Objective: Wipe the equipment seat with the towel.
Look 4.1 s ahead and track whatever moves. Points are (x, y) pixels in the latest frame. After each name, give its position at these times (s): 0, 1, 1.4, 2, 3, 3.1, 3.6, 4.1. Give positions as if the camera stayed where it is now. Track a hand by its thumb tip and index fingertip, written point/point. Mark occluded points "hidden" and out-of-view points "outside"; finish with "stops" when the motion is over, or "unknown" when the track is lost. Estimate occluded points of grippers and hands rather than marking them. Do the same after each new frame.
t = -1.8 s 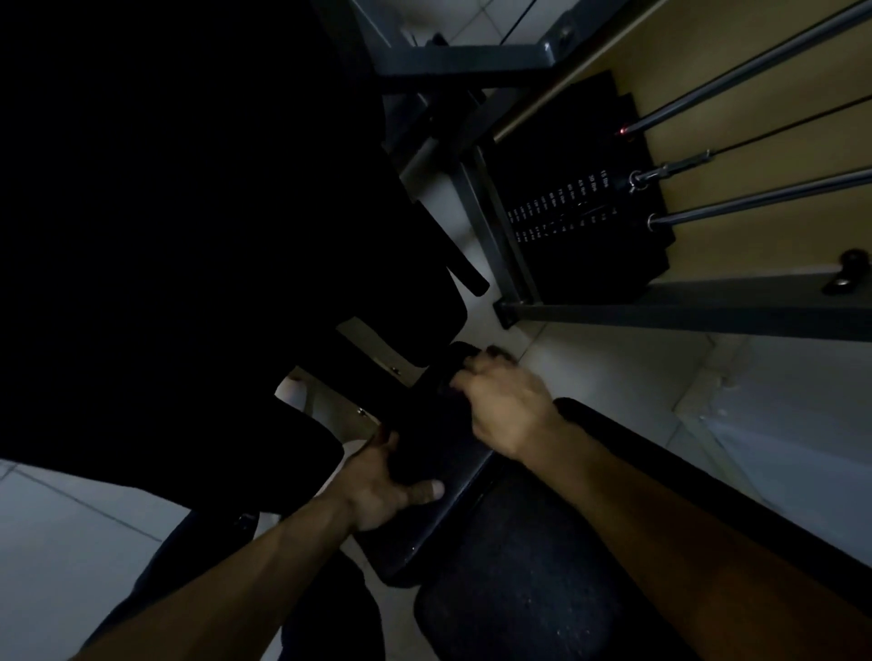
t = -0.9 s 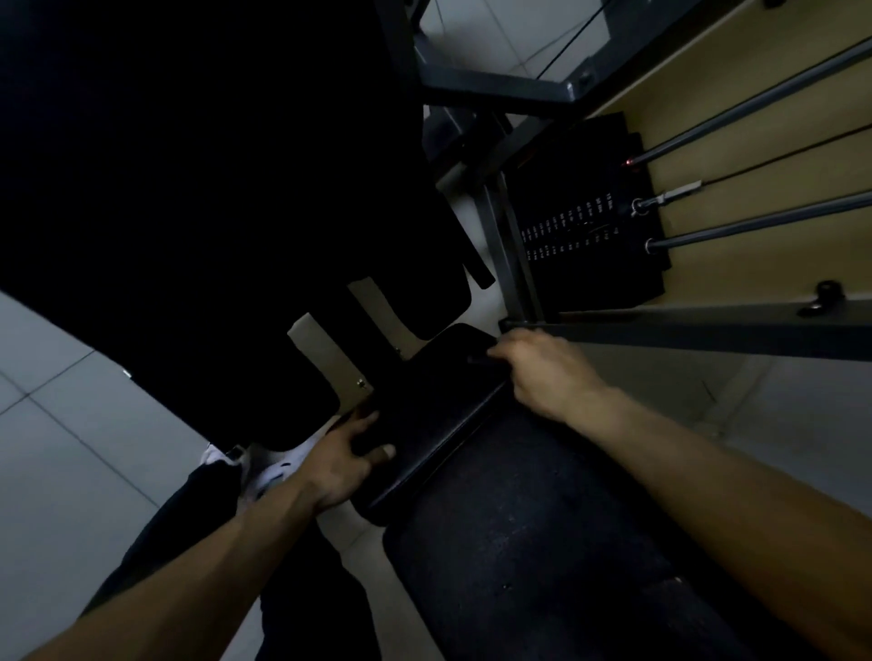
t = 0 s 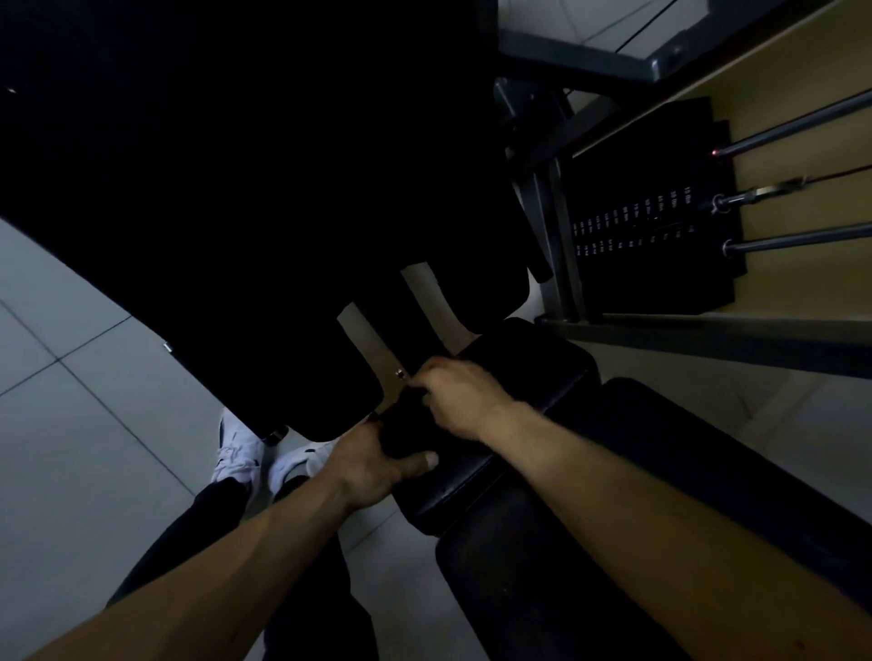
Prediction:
dark towel: (409, 416) (480, 419) (443, 465) (463, 492) (448, 443) (404, 486) (376, 472) (365, 436)
left hand: (433, 460)/(422, 427) (433, 490)/(415, 430) (427, 484)/(417, 431) (426, 484)/(414, 436) (374, 473)/(390, 471) (372, 471)/(390, 472) (364, 487)/(381, 462) (359, 501)/(384, 454)
right hand: (436, 401)/(418, 385) (494, 411)/(468, 389) (472, 478)/(438, 456) (497, 492)/(467, 472) (465, 436)/(437, 416) (421, 490)/(393, 472) (391, 468)/(369, 462) (370, 426)/(354, 423)

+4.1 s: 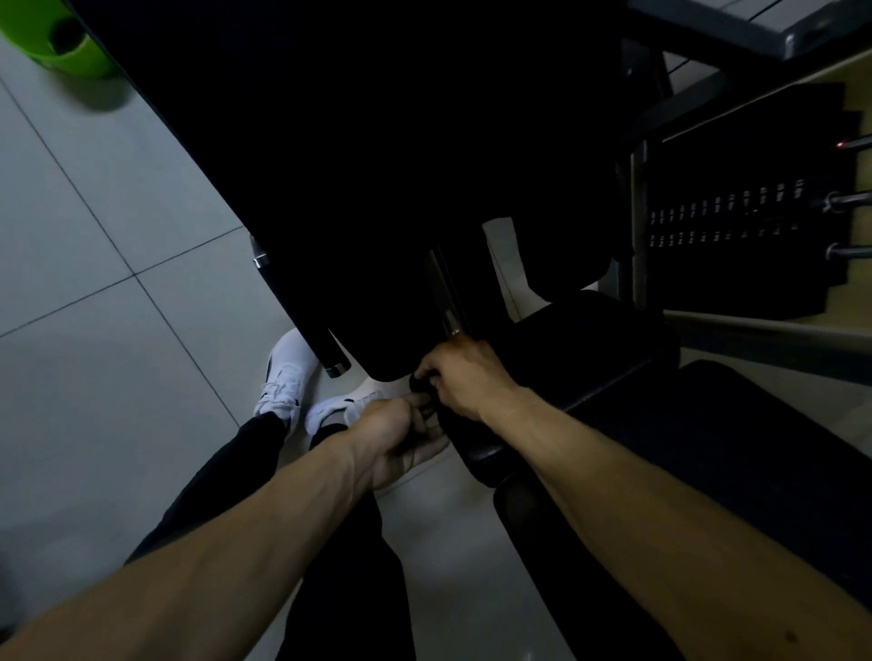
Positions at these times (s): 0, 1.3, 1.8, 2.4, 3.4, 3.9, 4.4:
dark towel: (425, 383) (632, 400) (654, 366) (379, 452) (451, 422) (476, 466) (467, 456)
left hand: (416, 440)/(445, 401) (542, 385)/(560, 378) (531, 407)/(549, 394) (379, 439)/(388, 436) (448, 415)/(453, 395) (472, 450)/(482, 439) (491, 470)/(487, 465)
right hand: (432, 374)/(415, 369) (648, 389)/(622, 393) (675, 374)/(661, 350) (468, 514)/(498, 383) (477, 477)/(491, 386) (482, 513)/(497, 391) (548, 617)/(576, 469)

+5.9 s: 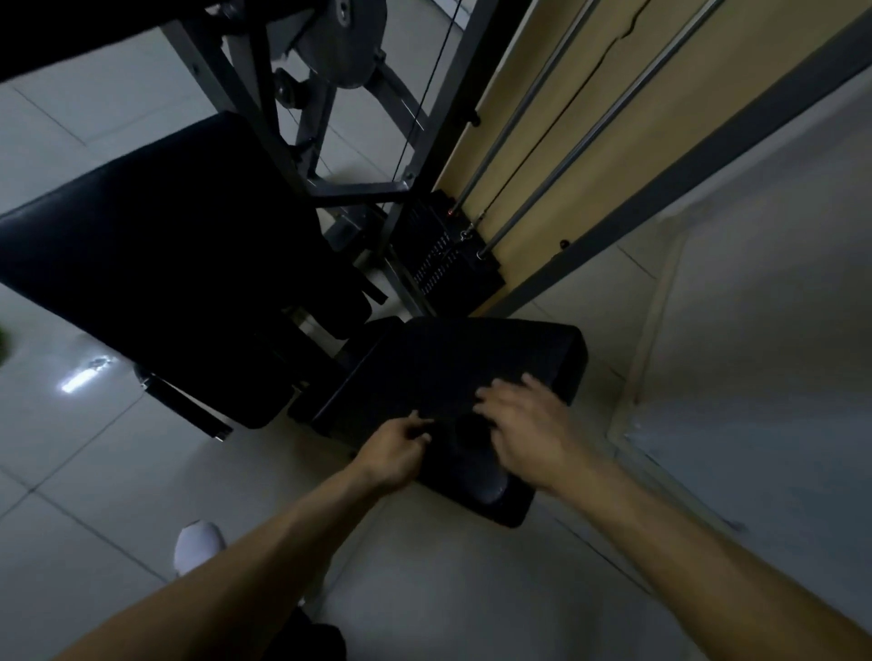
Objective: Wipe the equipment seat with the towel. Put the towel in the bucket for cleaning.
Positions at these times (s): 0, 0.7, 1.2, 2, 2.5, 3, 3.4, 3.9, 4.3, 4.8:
dark towel: (461, 431) (451, 342) (364, 358) outside outside outside outside outside outside outside
left hand: (426, 436)/(434, 421) (361, 416)/(370, 406) (306, 422)/(321, 413) outside outside outside outside outside outside outside
right hand: (501, 443)/(481, 417) (460, 350)/(458, 345) (367, 366)/(370, 358) (0, 318)/outside outside outside outside outside outside outside

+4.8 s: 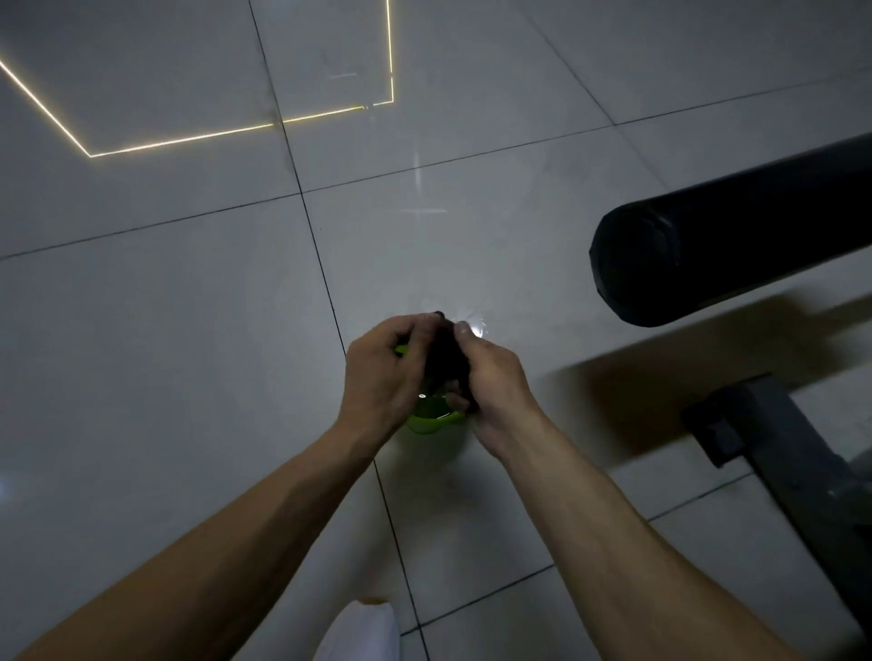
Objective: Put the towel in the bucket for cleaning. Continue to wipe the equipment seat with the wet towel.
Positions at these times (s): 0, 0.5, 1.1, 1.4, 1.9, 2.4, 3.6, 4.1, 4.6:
dark towel: (444, 358) (453, 352) (417, 358) (415, 356) (432, 346) (475, 277) hidden hidden hidden
left hand: (434, 322)/(440, 319) (461, 319)/(437, 330) (407, 327)/(404, 354) (408, 333)/(404, 360) (428, 316)/(432, 347) (432, 224)/(421, 262) unknown
right hand: (457, 328)/(436, 341) (485, 295)/(446, 344) (428, 302)/(431, 353) (424, 303)/(438, 343) (442, 305)/(443, 326) (472, 299)/(509, 269) unknown

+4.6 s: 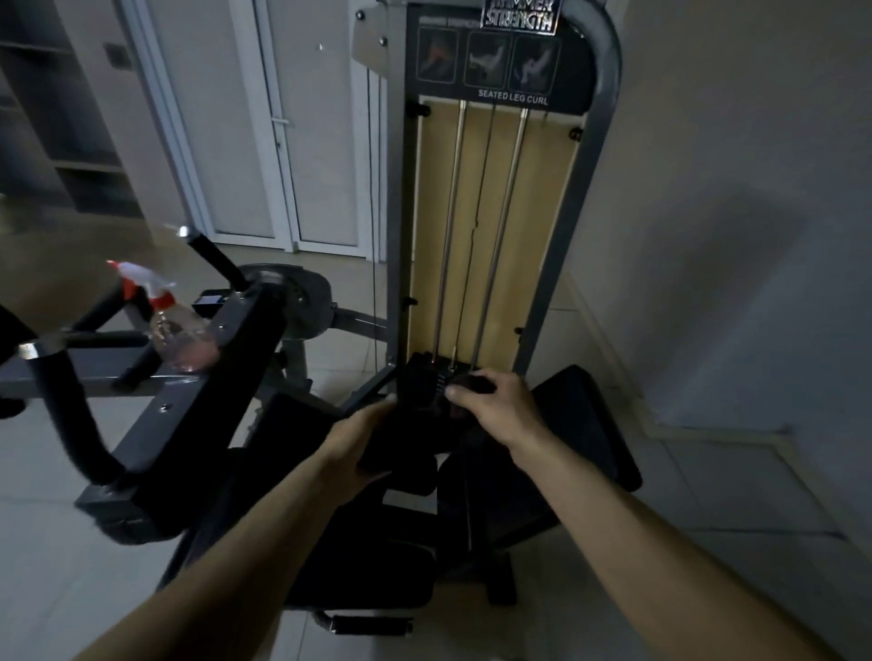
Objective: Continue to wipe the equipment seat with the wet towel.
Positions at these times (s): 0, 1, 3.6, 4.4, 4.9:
dark towel: (425, 425) (561, 359) (569, 409) (552, 383) (546, 387)
left hand: (398, 399)/(408, 415) (553, 338)/(563, 343) (578, 460)/(577, 432) (537, 452)/(521, 434) (534, 449)/(511, 438)
right hand: (446, 387)/(452, 385) (564, 339)/(560, 343) (577, 382)/(570, 367) (550, 383)/(539, 377) (547, 384)/(533, 378)

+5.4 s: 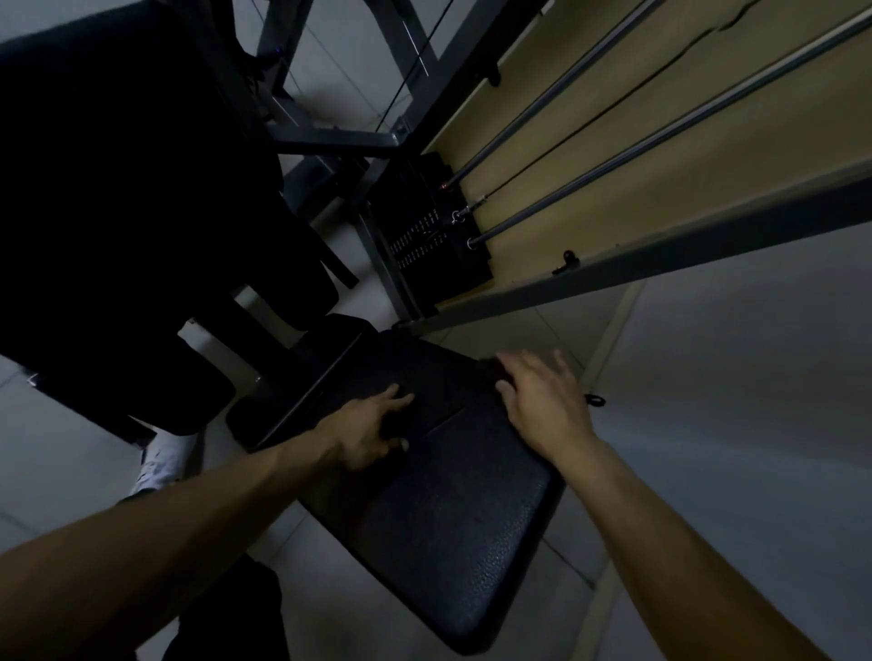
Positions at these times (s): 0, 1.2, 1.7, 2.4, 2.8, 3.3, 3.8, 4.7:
dark towel: (507, 376) (446, 431) (405, 423) (457, 372) (412, 353) (389, 347) (307, 421) (389, 357)
left hand: (406, 442)/(414, 392) (379, 427)/(368, 377) (348, 430)/(363, 379) (350, 430)/(346, 375) (344, 422)/(330, 377) (342, 419)/(330, 375) (309, 451)/(287, 397) (295, 475)/(280, 413)
right hand: (506, 379)/(503, 350) (424, 467)/(406, 422) (393, 456)/(371, 411) (443, 376)/(444, 331) (410, 371)/(400, 329) (372, 367)/(363, 334) (316, 432)/(298, 396) (386, 363)/(364, 344)

